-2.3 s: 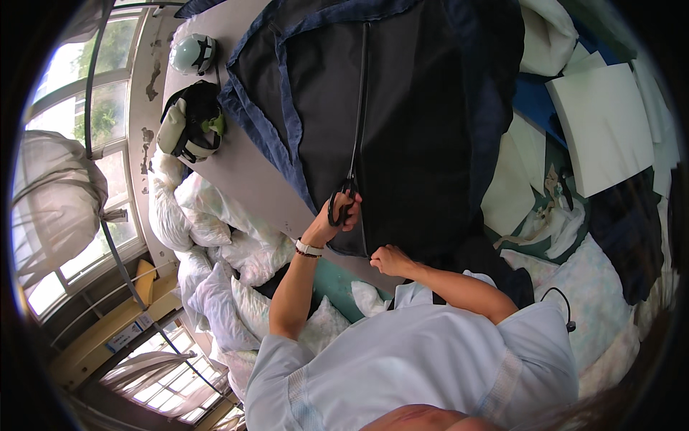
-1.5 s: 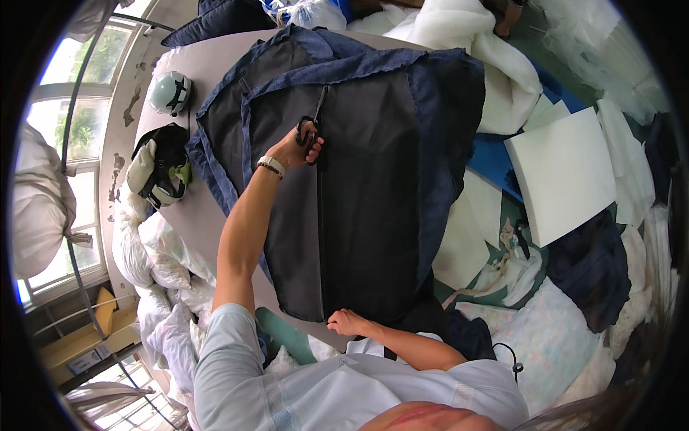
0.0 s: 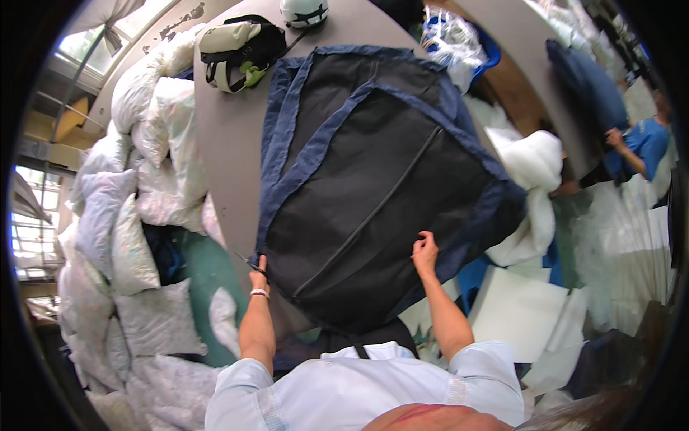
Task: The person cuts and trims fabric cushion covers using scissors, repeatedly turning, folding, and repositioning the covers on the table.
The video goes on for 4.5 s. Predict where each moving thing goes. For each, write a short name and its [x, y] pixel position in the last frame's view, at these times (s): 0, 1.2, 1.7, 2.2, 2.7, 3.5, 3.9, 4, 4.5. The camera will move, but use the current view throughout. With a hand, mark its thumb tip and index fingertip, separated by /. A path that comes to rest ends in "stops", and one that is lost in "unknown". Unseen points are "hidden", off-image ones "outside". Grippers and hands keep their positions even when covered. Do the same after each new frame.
black-handled scissors: [251, 265] [207, 334] [194, 301] [290, 331] [301, 247] [404, 182] [441, 215] [432, 236] [317, 226]
navy and black cushion cover: [371, 205] [354, 222] [397, 141] [388, 209] [379, 211] [416, 202] [410, 207] [409, 212] [403, 236]
left hand: [262, 253]/[264, 259] [226, 320]/[207, 313] [227, 285]/[208, 279] [296, 324]/[296, 324] [319, 243]/[314, 247] [420, 196]/[411, 195] [453, 227]/[446, 224] [448, 235]/[441, 238] [338, 224]/[330, 227]
right hand: [419, 239]/[421, 231] [389, 65]/[384, 62] [598, 129]/[596, 110] [513, 252]/[512, 252] [470, 150]/[478, 146] [505, 162]/[506, 165] [430, 186]/[430, 185] [427, 196]/[422, 199] [449, 328]/[440, 322]

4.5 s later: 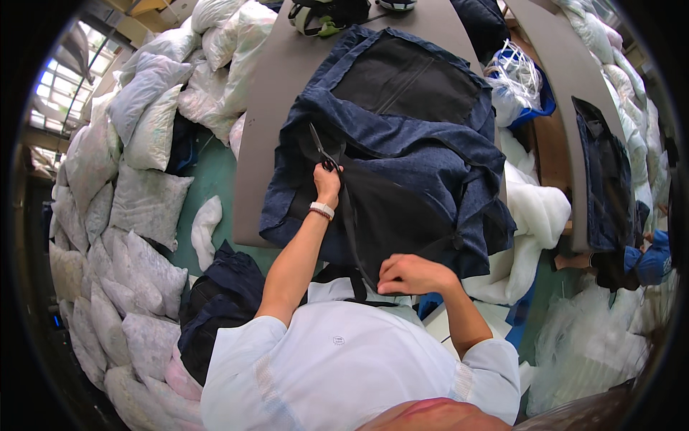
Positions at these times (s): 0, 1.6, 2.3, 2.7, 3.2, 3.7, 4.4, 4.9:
black-handled scissors: [324, 157] [215, 263] [352, 161] [256, 2] [150, 37] [167, 76] [350, 115] [324, 118]
navy and black cushion cover: [388, 194] [337, 224] [388, 198] [376, 179] [367, 167] [396, 159] [403, 202] [404, 211]
left hand: [342, 164]/[334, 163] [220, 251]/[216, 255] [367, 167]/[359, 158] [309, 8]/[293, 2] [200, 35]/[194, 25] [186, 88]/[193, 71] [353, 134]/[340, 122] [320, 128]/[323, 125]
right hand: [386, 291]/[382, 283] [446, 155]/[443, 157] [424, 192]/[420, 199] [414, 280]/[420, 282] [415, 222]/[424, 220] [593, 294]/[595, 289] [441, 185]/[445, 183] [374, 161]/[377, 159]

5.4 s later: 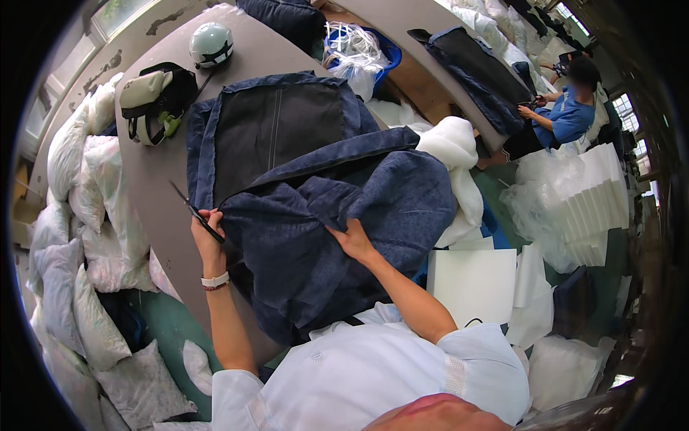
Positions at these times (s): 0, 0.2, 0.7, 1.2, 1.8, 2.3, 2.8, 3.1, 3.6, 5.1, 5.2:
black-handled scissors: [197, 214] [249, 250] [225, 296] outside outside outside outside [308, 414] [271, 276] [270, 339] [274, 341]
navy and black cushion cover: [328, 232] [353, 248] [343, 253] [336, 289] [307, 348] outside [273, 410] stops
navy and black cushion cover: [274, 129] [274, 129] [274, 129] [274, 129] [274, 129] [274, 129] [274, 129] [278, 167] [286, 177] [298, 219] [302, 210]
left hand: [224, 215]/[220, 210] [275, 240]/[264, 239] [253, 293]/[241, 291] outside outside outside outside [319, 404]/[317, 402] [279, 271]/[278, 276] [280, 327]/[276, 333] [284, 338]/[278, 342]
right hand: [327, 225]/[328, 222] [346, 238]/[348, 232] [364, 205]/[357, 199] [340, 183]/[341, 174] [293, 275]/[282, 274] [281, 409]/[276, 414] [317, 266]/[313, 259] [356, 229]/[366, 223] [360, 236]/[361, 237] [274, 303]/[277, 295] [279, 313]/[280, 307]

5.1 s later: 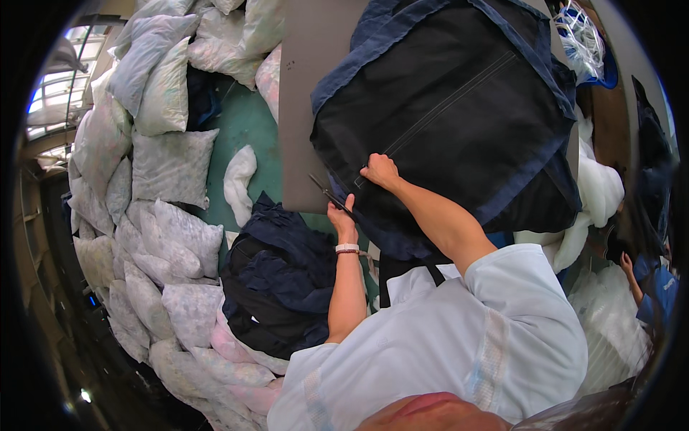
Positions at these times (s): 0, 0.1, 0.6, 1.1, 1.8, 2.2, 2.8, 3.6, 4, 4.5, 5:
black-handled scissors: [332, 198] [335, 203] [296, 238] [270, 231] [279, 224] [288, 235] [297, 244] [331, 223] [300, 225] [295, 216] [314, 202]
navy and black cushion cover: [441, 119] [453, 114] [445, 116] [428, 121] [426, 119] [427, 131] [428, 141] [418, 136] [433, 145] [427, 135] [420, 142]
left hand: [350, 195]/[341, 197] [346, 207]/[337, 206] [315, 226]/[301, 227] [287, 228]/[278, 231] [297, 222]/[291, 226] [310, 229]/[297, 227] [313, 234]/[303, 236] [340, 227]/[332, 228] [311, 226]/[308, 227] [314, 223]/[314, 225] [320, 209]/[317, 221]
right hand: [363, 170]/[371, 166] [361, 182]/[365, 178] [418, 121]/[423, 122] [497, 62]/[498, 63] [470, 86]/[469, 81] [485, 83]/[486, 84] [461, 93]/[463, 97] [354, 204]/[362, 205] [355, 185]/[351, 198] [337, 187]/[333, 195] [338, 191]/[331, 197]

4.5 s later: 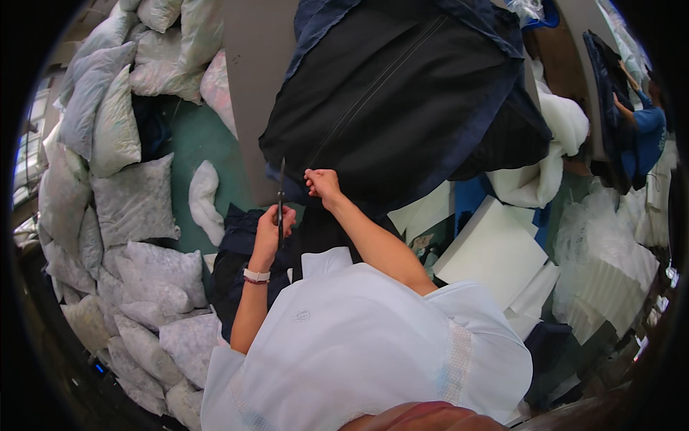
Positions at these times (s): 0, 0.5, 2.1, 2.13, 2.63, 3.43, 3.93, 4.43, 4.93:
black-handled scissors: [280, 203] [297, 183] [302, 183] [302, 181] [343, 122] [340, 115] [347, 109] [351, 100] [409, 30]
left hand: [302, 204]/[302, 208] [305, 188]/[304, 202] [308, 189]/[307, 195] [309, 189]/[307, 195] [353, 122]/[347, 135] [340, 124]/[340, 135] [346, 116]/[349, 128] [350, 106]/[352, 121] [409, 33]/[404, 45]
right hand: [316, 167]/[314, 176] [317, 170]/[312, 178] [320, 168]/[316, 175] [321, 168]/[317, 176] [318, 179]/[316, 186] [306, 193]/[309, 204] [309, 191]/[312, 201] [311, 192]/[314, 202] [309, 199]/[310, 208]

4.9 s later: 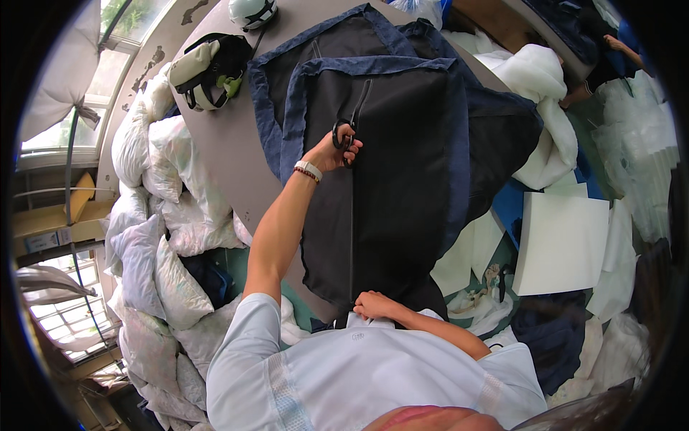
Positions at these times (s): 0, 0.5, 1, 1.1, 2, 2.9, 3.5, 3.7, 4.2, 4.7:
black-handled scissors: [351, 126] [363, 71] [287, 270] [300, 279] [397, 353] [135, 320] [348, 293] [334, 285] [355, 270] [429, 106]
navy and black cushion cover: [377, 183] [382, 173] [374, 167] [378, 168] [401, 224] [272, 50] [410, 161] [413, 161] [399, 163] [424, 130]
left hand: [354, 129]/[357, 142] [371, 70]/[371, 78] [298, 266]/[288, 272] [308, 278]/[300, 285] [410, 362]/[407, 350] [182, 310]/[162, 302] [361, 297]/[354, 293] [349, 279]/[344, 280] [363, 266]/[368, 266] [449, 111]/[443, 117]
right hand: [357, 307]/[362, 312] [362, 311]/[366, 312] [444, 170]/[448, 168] [436, 172]/[438, 169] [335, 210]/[312, 196] unknown

